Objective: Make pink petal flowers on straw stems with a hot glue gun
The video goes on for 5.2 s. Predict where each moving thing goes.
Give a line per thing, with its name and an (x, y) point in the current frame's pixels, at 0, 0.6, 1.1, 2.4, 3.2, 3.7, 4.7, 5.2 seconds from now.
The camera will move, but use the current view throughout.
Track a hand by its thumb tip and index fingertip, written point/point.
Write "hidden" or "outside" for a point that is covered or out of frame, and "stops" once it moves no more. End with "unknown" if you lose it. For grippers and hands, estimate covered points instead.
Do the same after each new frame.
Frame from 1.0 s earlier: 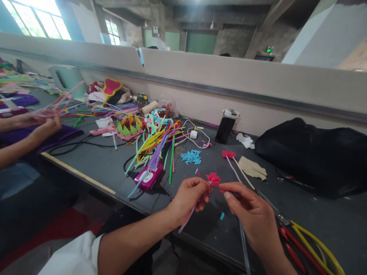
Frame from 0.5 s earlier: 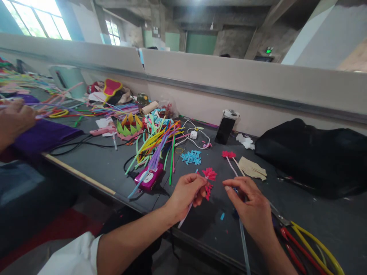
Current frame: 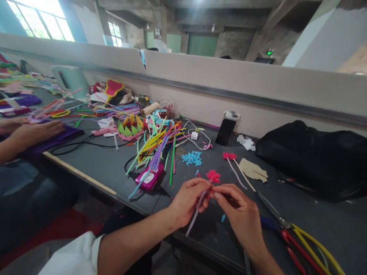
pink flower on pale pink stem: (212, 180) (211, 179) (212, 179) (216, 185) (218, 185) (231, 213) hidden hidden
left hand: (212, 183)/(212, 188) (213, 183)/(212, 190) (214, 183)/(213, 188) (217, 189)/(218, 195) (218, 191)/(217, 198) (230, 219)/(236, 231) unknown
right hand: (216, 194)/(213, 192) (217, 197)/(212, 198) (219, 197)/(213, 195) (222, 191)/(221, 189) (225, 191)/(227, 186) (261, 240)/(259, 232) unknown

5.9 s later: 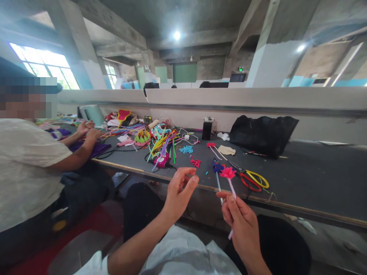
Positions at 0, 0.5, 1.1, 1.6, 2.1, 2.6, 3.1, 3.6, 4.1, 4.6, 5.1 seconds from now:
pink flower on pale pink stem: (229, 177) (217, 181) (235, 168) (207, 136) (198, 131) (242, 130) (232, 143) (230, 145) stops
pink flower on pale pink stem: (209, 146) (209, 146) (209, 146) (209, 146) (209, 146) (209, 146) (209, 146) (209, 146) (208, 145) (192, 134) (199, 132)
left hand: (197, 177)/(197, 171) (212, 186)/(212, 197) (175, 175)/(177, 183) (211, 148)/(216, 151) (199, 144)/(202, 147) (211, 158)/(208, 168) (210, 157)/(208, 167) (206, 156)/(201, 161) (200, 150)/(197, 157) (194, 128)/(197, 132) (197, 126)/(197, 129)
right hand: (227, 196)/(219, 194) (220, 200)/(211, 200) (233, 183)/(221, 185) (211, 153)/(207, 164) (203, 159)/(204, 173) (242, 152)/(238, 157) (240, 162)/(239, 164) (235, 161)/(238, 163) (211, 148)/(213, 148) (200, 142)/(201, 148) (198, 146)/(199, 152)

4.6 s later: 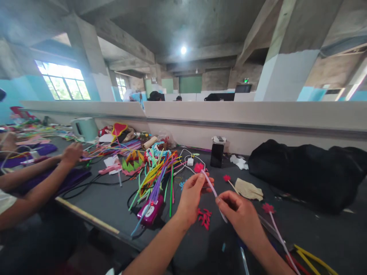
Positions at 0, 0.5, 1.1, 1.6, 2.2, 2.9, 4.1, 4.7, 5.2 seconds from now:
pink flower on pale pink stem: (200, 170) (212, 172) (232, 185) (237, 194) (239, 198) (235, 195) (237, 200) (238, 201) (234, 194)
left hand: (205, 174)/(210, 177) (211, 173)/(211, 177) (234, 189)/(233, 189) (237, 194)/(237, 197) (238, 197)/(240, 201) (232, 194)/(234, 200) (236, 200)/(235, 204) (236, 202)/(236, 204) (233, 198)/(234, 198)
right hand: (217, 200)/(218, 207) (213, 207)/(214, 217) (255, 194)/(252, 190) (249, 195)/(245, 193) (251, 196)/(249, 201) (254, 198)/(249, 194) (249, 197)/(248, 204) (249, 197)/(248, 205) (247, 198)/(244, 196)

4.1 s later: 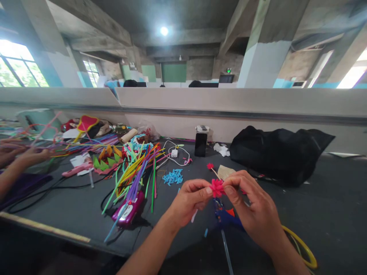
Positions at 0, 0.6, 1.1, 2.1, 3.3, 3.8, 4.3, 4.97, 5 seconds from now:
left hand: (214, 190)/(214, 195) (215, 193)/(215, 195) (212, 188)/(213, 188) (213, 192)/(214, 193) (219, 196)/(220, 198) (216, 195)/(218, 199) stops
right hand: (227, 187)/(226, 194) (227, 187)/(226, 195) (225, 188)/(222, 186) (235, 187)/(226, 186) (229, 192)/(227, 198) (229, 192)/(225, 195) (228, 193)/(226, 192) (227, 192)/(226, 195) (227, 192)/(226, 195)

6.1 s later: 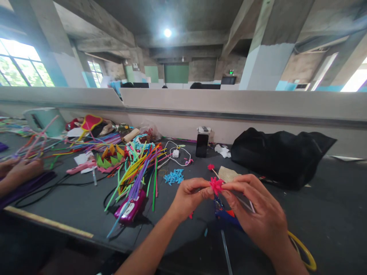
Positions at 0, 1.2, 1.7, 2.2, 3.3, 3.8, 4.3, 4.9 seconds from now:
left hand: (217, 192)/(218, 193) (214, 191)/(215, 191) (212, 188)/(212, 184) (215, 192)/(214, 185) (215, 190)/(213, 184) (211, 184)/(209, 180) (216, 190)/(212, 184) (218, 192)/(217, 189)

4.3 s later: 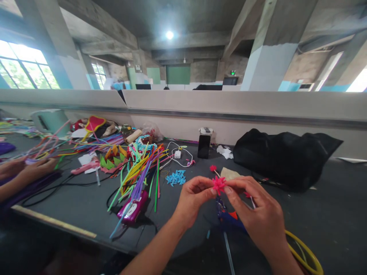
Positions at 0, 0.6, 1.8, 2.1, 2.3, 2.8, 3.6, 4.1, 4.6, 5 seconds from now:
pink flower on pale pink stem: (219, 185) (221, 189) (225, 197) (225, 198) (225, 199) (223, 196) (222, 196) (222, 196) stops
left hand: (219, 191)/(215, 186) (221, 194)/(221, 190) (222, 197)/(224, 196) (223, 198)/(224, 197) (221, 200)/(223, 197) (216, 195)/(220, 196) (220, 201)/(219, 198) (221, 201)/(219, 198) (218, 199)/(214, 196) (219, 200)/(216, 196)
right hand: (228, 188)/(226, 188) (232, 190)/(230, 192) (234, 195)/(231, 194) (235, 196)/(233, 199) (234, 196)/(233, 199) (233, 194)/(232, 198) (234, 196)/(233, 200) (233, 194)/(231, 199) (232, 194)/(227, 193) (231, 195)/(225, 191)

